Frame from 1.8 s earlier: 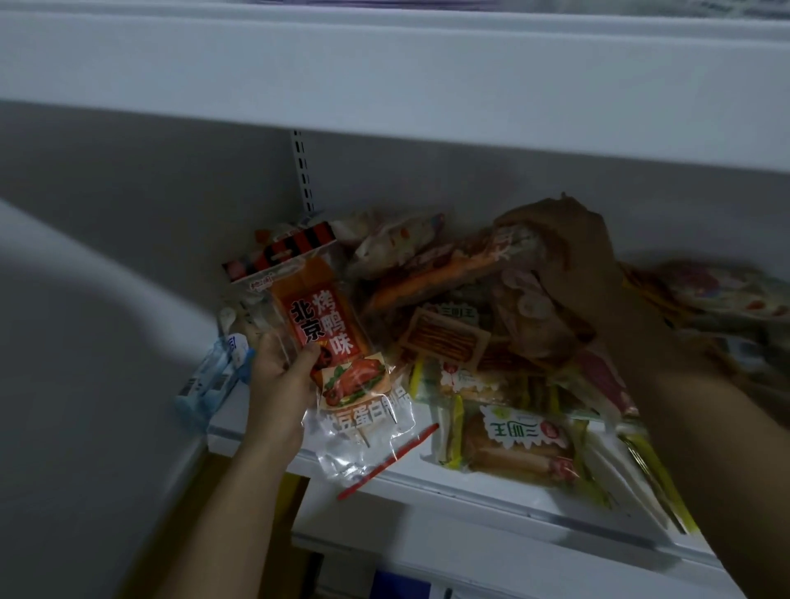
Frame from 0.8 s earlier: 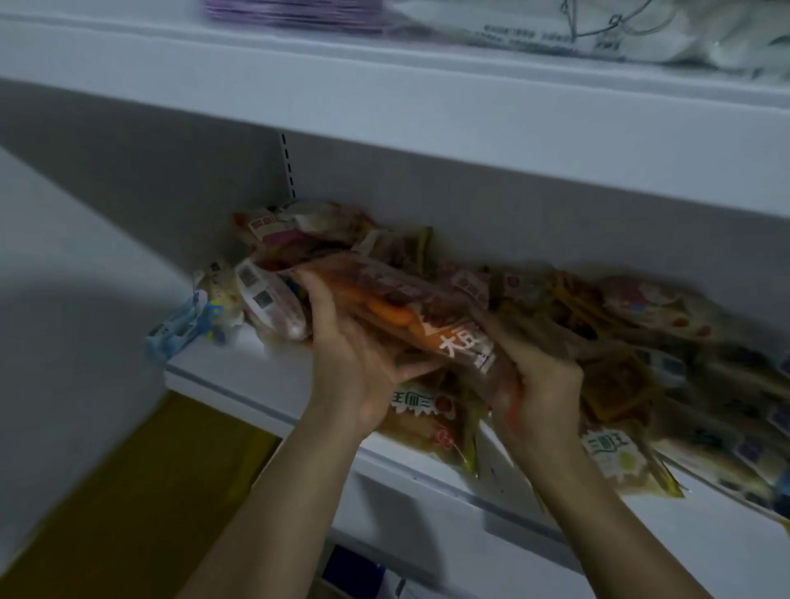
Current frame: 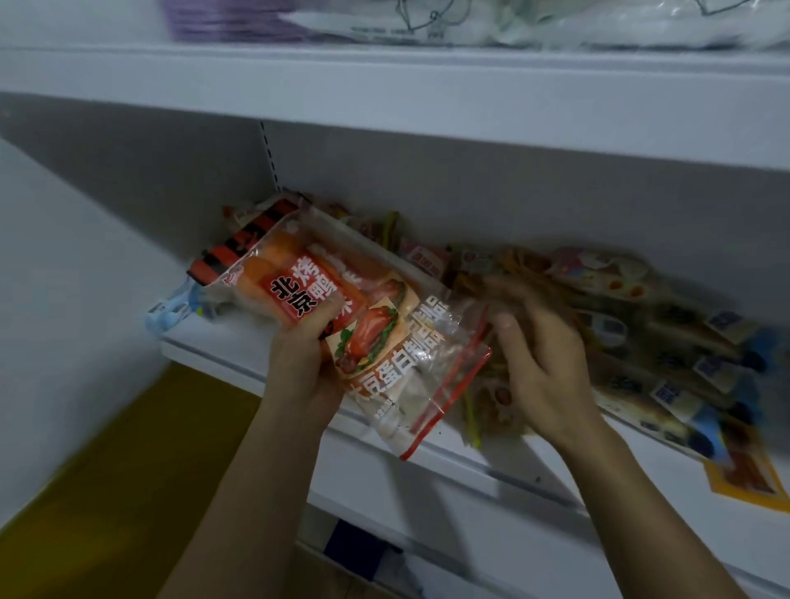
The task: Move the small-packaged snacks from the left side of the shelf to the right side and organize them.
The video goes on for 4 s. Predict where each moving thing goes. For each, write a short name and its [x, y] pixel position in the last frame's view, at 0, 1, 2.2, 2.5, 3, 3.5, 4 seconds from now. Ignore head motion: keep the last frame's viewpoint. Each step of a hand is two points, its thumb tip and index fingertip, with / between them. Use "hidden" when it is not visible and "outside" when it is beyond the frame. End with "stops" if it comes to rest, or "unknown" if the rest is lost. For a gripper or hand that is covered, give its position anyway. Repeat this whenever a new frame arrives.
large red duck-flavor snack pack: [339, 324] outside hidden hidden hidden hidden hidden
pair of large red snack packs: [377, 296] outside outside outside hidden hidden hidden
left hand: [352, 300]/[346, 285] outside outside outside outside outside outside/[689, 549]
right hand: [501, 315]/[484, 278] outside unknown

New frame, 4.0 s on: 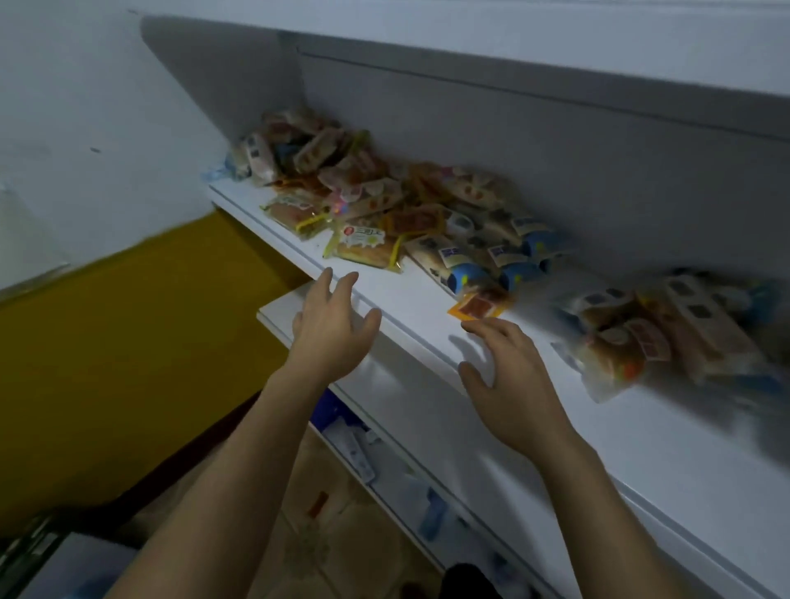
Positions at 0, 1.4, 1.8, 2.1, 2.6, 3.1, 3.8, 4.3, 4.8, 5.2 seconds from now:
bunch of small orange snack packets: [480, 304] [374, 236] [363, 235] [365, 235] [394, 234] [384, 209] [367, 214] [368, 214] [378, 204] [360, 220]
left hand: [377, 304]/[352, 271] [365, 222]/[365, 202] [357, 221]/[364, 210] [359, 221]/[367, 212] [386, 204]/[403, 208] [384, 199]/[396, 194] [362, 203]/[373, 192] [365, 204]/[376, 194] [377, 183]/[389, 183] [359, 203]/[367, 194]
right hand: [463, 365]/[462, 325] [392, 227]/[390, 205] [409, 244]/[403, 205] [419, 212]/[432, 181] [394, 185]/[409, 180] [367, 203]/[398, 192] [399, 170]/[421, 137] [426, 140]/[434, 134] [391, 176]/[385, 169] [392, 226]/[402, 221]

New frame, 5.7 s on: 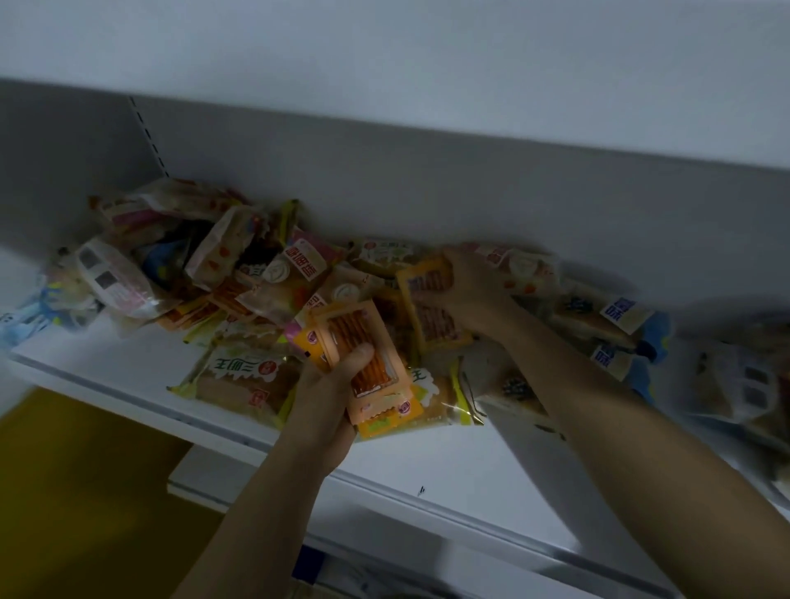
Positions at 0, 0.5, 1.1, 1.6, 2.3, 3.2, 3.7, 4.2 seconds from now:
bunch of small orange snack packets: [363, 366] [359, 364] [368, 359] [369, 354] [101, 374] [103, 350] [99, 346] [91, 320]
few small orange snack packets: [432, 303] [383, 280] [445, 300] [385, 340] hidden hidden hidden hidden
pair of small orange snack packets: hidden hidden [189, 313] [189, 313] [189, 313] [185, 301] [183, 295] [182, 189]
left hand: [369, 354]/[366, 321] [368, 350]/[363, 324] [380, 342]/[378, 311] [414, 354]/[389, 309] [108, 364]/[122, 351] [108, 343]/[132, 330] [97, 337]/[130, 325] [103, 310]/[108, 287]
right hand: [410, 291]/[421, 267] [375, 292]/[382, 258] [465, 280]/[463, 270] [419, 295]/[402, 301] [194, 322]/[193, 283] [180, 313]/[196, 299] [200, 275]/[195, 279] [205, 190]/[209, 201]

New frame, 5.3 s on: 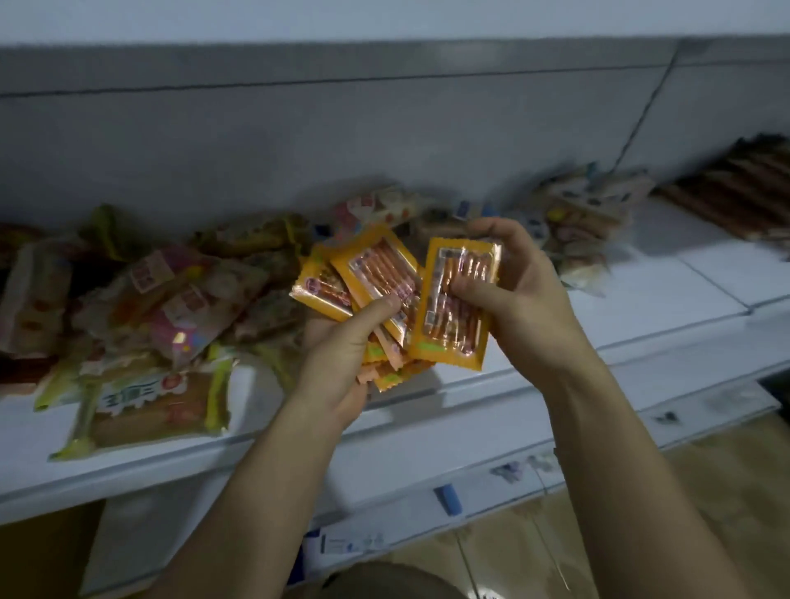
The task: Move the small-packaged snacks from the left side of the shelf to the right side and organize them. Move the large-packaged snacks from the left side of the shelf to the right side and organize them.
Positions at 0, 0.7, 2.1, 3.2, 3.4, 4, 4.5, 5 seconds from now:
bunch of small orange snack packets: [377, 303] outside outside outside outside hidden hidden hidden
pair of small orange snack packets: [454, 303] outside outside hidden hidden hidden hidden hidden
yellow-edged sandwich bread pack: [148, 405] [148, 405] [148, 405] [148, 405] [148, 405] [148, 405] [148, 405] [198, 382]
left hand: [398, 302]/[384, 283] outside outside outside outside outside/[778, 315] [525, 372]/[469, 379] [213, 372]/[171, 382]
right hand: [451, 290]/[463, 236] outside outside outside outside outside [593, 335]/[544, 309] [302, 341]/[268, 324]

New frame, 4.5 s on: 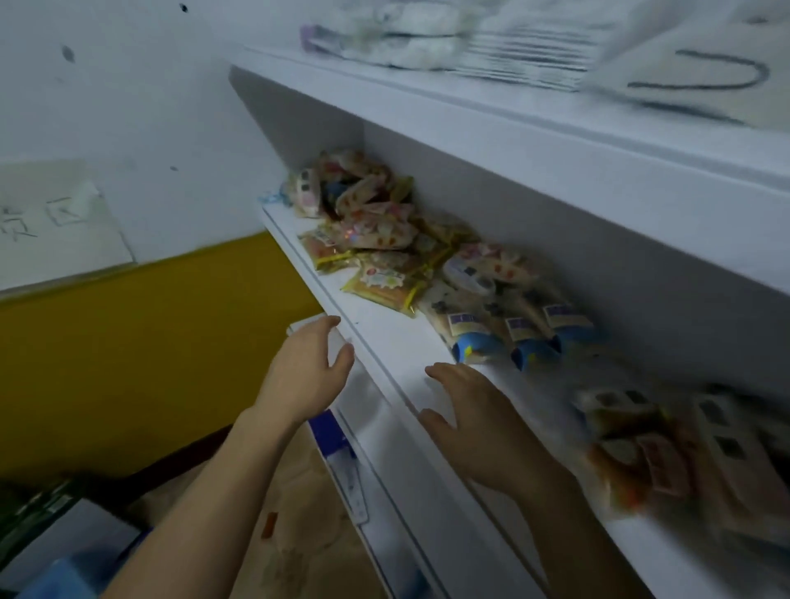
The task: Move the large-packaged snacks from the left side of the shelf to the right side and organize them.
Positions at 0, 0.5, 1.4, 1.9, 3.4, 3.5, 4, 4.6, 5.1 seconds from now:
yellow-edged sandwich bread pack: [327, 249] [319, 238] [300, 216] [283, 209] [299, 209] [293, 214] stops
small orange snack packet: hidden hidden hidden hidden [333, 172] [332, 182] [298, 193] [303, 203] [303, 203]
left hand: [352, 342]/[337, 313] [326, 242]/[323, 240] [314, 231]/[319, 227] [306, 215]/[310, 212] [315, 207]/[317, 197] [313, 192]/[317, 192] [299, 189]/[301, 182] [305, 199]/[307, 190] [304, 199]/[308, 190]
right hand: [424, 403]/[428, 357] [353, 260]/[352, 242] [350, 215]/[353, 208] [332, 206]/[329, 211] [344, 170]/[343, 173] [342, 178]/[341, 182] [341, 197]/[344, 186] [370, 187]/[374, 169] [347, 202]/[361, 195]

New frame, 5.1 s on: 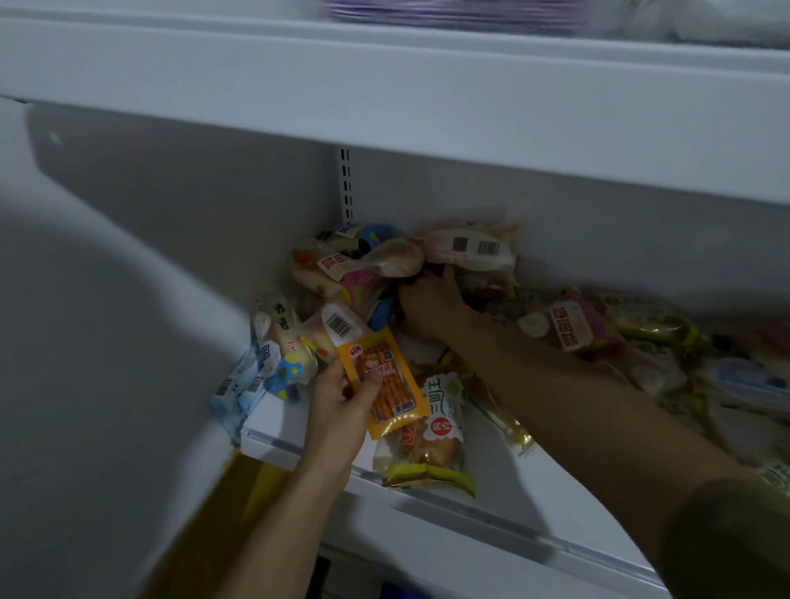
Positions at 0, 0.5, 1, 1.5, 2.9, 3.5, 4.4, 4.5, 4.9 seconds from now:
small orange snack packet: [384, 382] [378, 380] [446, 346] [456, 350] [295, 354] [335, 359] [683, 407] outside outside
large red duck-flavor snack pack: [426, 293] [427, 274] [469, 323] [505, 342] [347, 368] [385, 354] [728, 446] outside hidden
small pale-orange snack packet: hidden hidden hidden hidden hidden [432, 266] outside outside outside
left hand: [377, 371]/[377, 350] [370, 370]/[374, 349] [450, 297]/[438, 293] [481, 326]/[458, 299] [323, 344]/[319, 319] [355, 328]/[342, 299] [696, 416]/[678, 357] outside outside
right hand: [395, 316]/[401, 290] [460, 271]/[465, 275] [497, 361]/[494, 329] [555, 336]/[560, 323] [402, 290]/[401, 280] [446, 279]/[432, 253] outside outside outside

